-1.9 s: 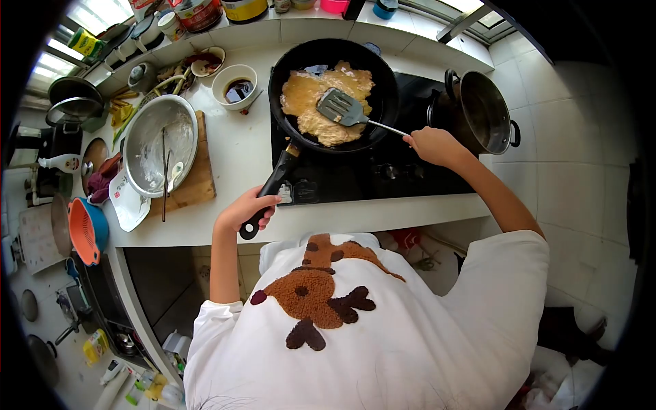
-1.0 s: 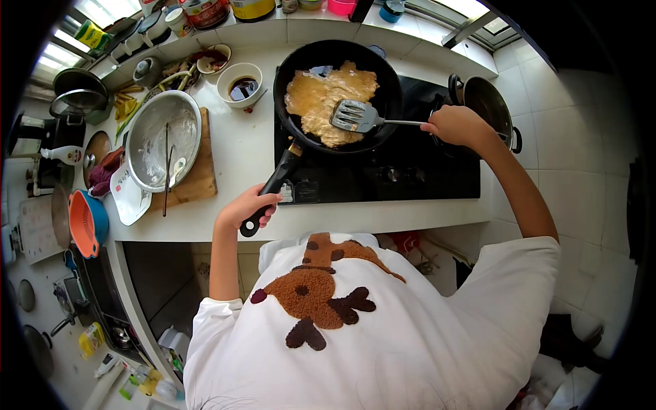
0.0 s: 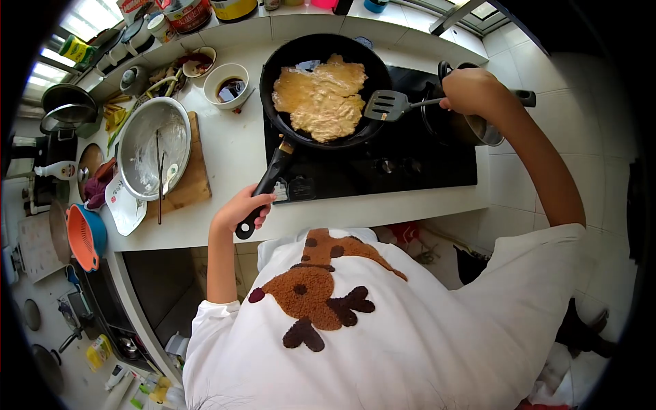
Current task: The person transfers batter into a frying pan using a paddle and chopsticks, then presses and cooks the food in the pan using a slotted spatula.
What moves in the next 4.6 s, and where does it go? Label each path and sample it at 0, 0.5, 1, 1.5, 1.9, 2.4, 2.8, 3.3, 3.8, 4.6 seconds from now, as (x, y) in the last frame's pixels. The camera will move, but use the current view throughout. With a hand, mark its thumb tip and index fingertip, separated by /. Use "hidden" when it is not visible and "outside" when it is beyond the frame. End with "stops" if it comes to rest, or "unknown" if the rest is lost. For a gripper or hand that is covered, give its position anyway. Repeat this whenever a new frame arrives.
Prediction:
gray slotted spatula: (425, 102) (411, 111) (397, 127) (393, 112) (369, 127) (386, 121) (365, 143) (405, 116) (367, 112) (357, 99)
golden battered meat slices: (320, 98) (317, 98) (315, 96) (314, 97) (315, 96) (311, 98) (316, 94) (314, 97) (311, 90) (310, 88)
left hand: (276, 195)/(268, 197) (275, 195)/(267, 197) (276, 196)/(268, 198) (277, 195)/(269, 197) (278, 196)/(269, 198) (284, 199)/(275, 201) (323, 203)/(316, 205) (286, 197)/(277, 197) (216, 159)/(212, 159) (214, 156)/(209, 157)
right hand: (444, 103)/(462, 104) (436, 114)/(461, 118) (421, 138)/(434, 148) (417, 125)/(431, 141) (377, 141)/(383, 158) (396, 135)/(403, 154) (380, 171)/(383, 178) (430, 123)/(445, 131) (392, 110)/(408, 112) (381, 96)/(407, 96)

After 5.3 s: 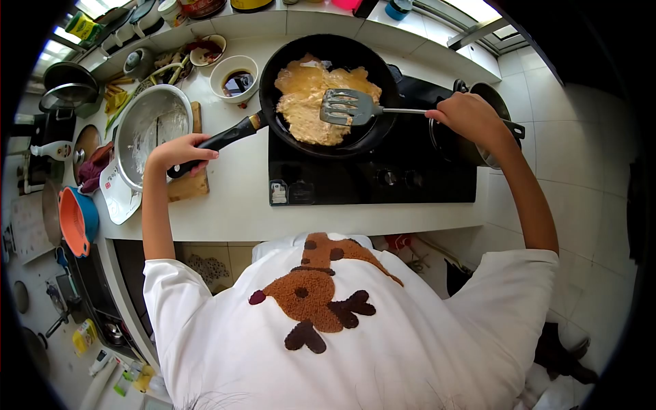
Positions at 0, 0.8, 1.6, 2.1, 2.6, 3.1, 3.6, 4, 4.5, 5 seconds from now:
gray slotted spatula: (404, 111) (420, 102) (371, 78) (367, 76) (386, 58) (385, 77) (360, 84) (383, 85) (367, 69) (379, 75)
right hand: (428, 114)/(455, 121) (439, 99)/(460, 91) (388, 68)/(402, 57) (386, 63)/(399, 55) (405, 49)/(413, 44) (402, 67)/(416, 59) (379, 71)/(396, 63) (403, 77)/(417, 72) (393, 65)/(410, 62) (397, 71)/(410, 67)

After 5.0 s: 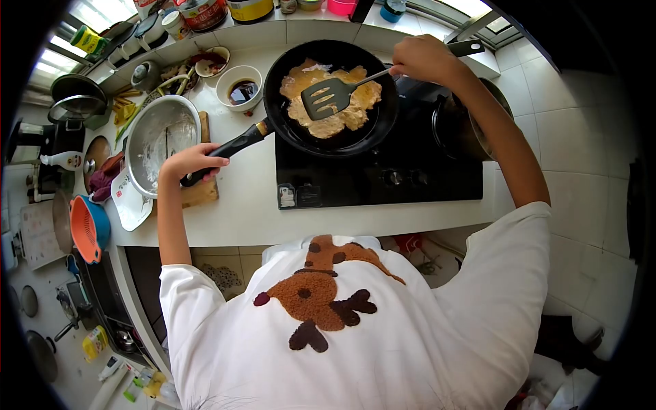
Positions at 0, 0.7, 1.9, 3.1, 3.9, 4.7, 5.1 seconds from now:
gray slotted spatula: (376, 76) (405, 73) (396, 97) (358, 65) (398, 138) (373, 158) (364, 146)
golden battered meat slices: (327, 98) (329, 99) (329, 98) (330, 98) (321, 96) (313, 103) (319, 96)
right hand: (393, 70)/(405, 65) (419, 70)/(431, 67) (414, 91)/(424, 89) (375, 43)/(375, 43) (414, 153)/(406, 130) (380, 173)/(376, 156) (371, 165)/(368, 148)

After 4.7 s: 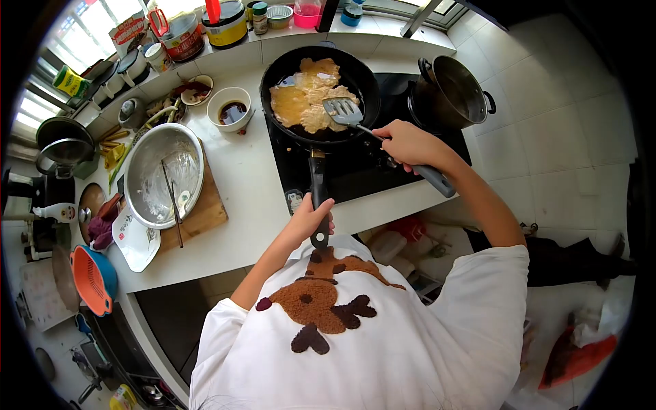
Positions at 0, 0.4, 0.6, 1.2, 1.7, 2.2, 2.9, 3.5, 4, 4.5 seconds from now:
gray slotted spatula: (375, 135) (362, 131) (375, 132) (376, 135) (377, 133) (380, 110) (381, 110) (395, 103) (396, 77) (374, 65)
left hand: (333, 198)/(324, 202) (295, 277)/(303, 264) outside outside (255, 390)/(269, 401) (327, 214)/(316, 189) (260, 208)/(252, 186) (273, 210)/(263, 186) (241, 198)/(240, 173) (240, 199)/(239, 173)
right hand: (386, 145)/(377, 135) (373, 145)/(366, 134) (385, 141)/(377, 134) (388, 146)/(374, 133) (396, 143)/(377, 130) (390, 125)/(398, 129) (414, 106)/(390, 106) (420, 96)/(402, 97) (413, 61)/(397, 67) (397, 44)/(382, 53)

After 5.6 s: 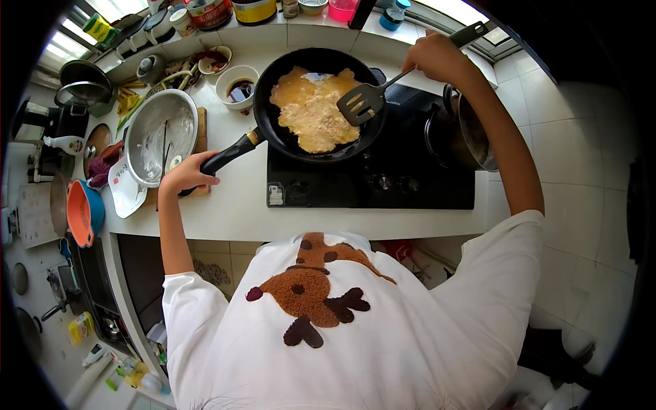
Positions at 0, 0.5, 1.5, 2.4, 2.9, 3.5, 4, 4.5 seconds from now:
gray slotted spatula: (400, 76) (397, 75) (369, 90) (383, 106) (334, 163) (315, 159) (307, 162) (317, 161)
golden battered meat slices: (315, 108) (314, 107) (315, 106) (322, 112) (330, 102) stops
right hand: (419, 61)/(407, 65) (418, 58)/(404, 64) (393, 71)/(378, 77) (406, 127)/(397, 111) (333, 188)/(337, 169) (370, 173)/(387, 185) (373, 184)/(390, 180) (376, 186)/(390, 177)

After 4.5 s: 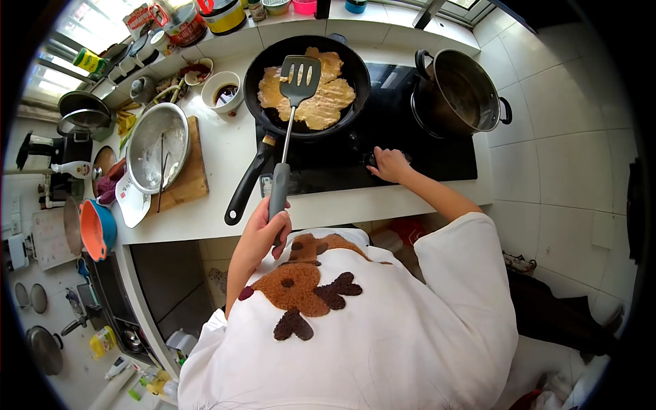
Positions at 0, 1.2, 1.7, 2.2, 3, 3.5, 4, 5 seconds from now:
gray slotted spatula: (287, 138) (289, 139) (290, 138) (290, 139) (318, 133) (364, 87) (358, 79) (360, 85)
left hand: (286, 212)/(288, 206) (286, 209)/(289, 203) (285, 209)/(288, 203) (284, 209)/(286, 205) (315, 204)/(316, 198) (259, 181)/(248, 161) (258, 185)/(247, 171) (259, 185)/(249, 171)
right hand: (368, 165)/(381, 154) (369, 165)/(382, 153) (368, 165)/(382, 154) (367, 163)/(382, 155) (320, 165)/(312, 173) (379, 125)/(383, 130) (369, 118)/(378, 113) (369, 122)/(380, 125)

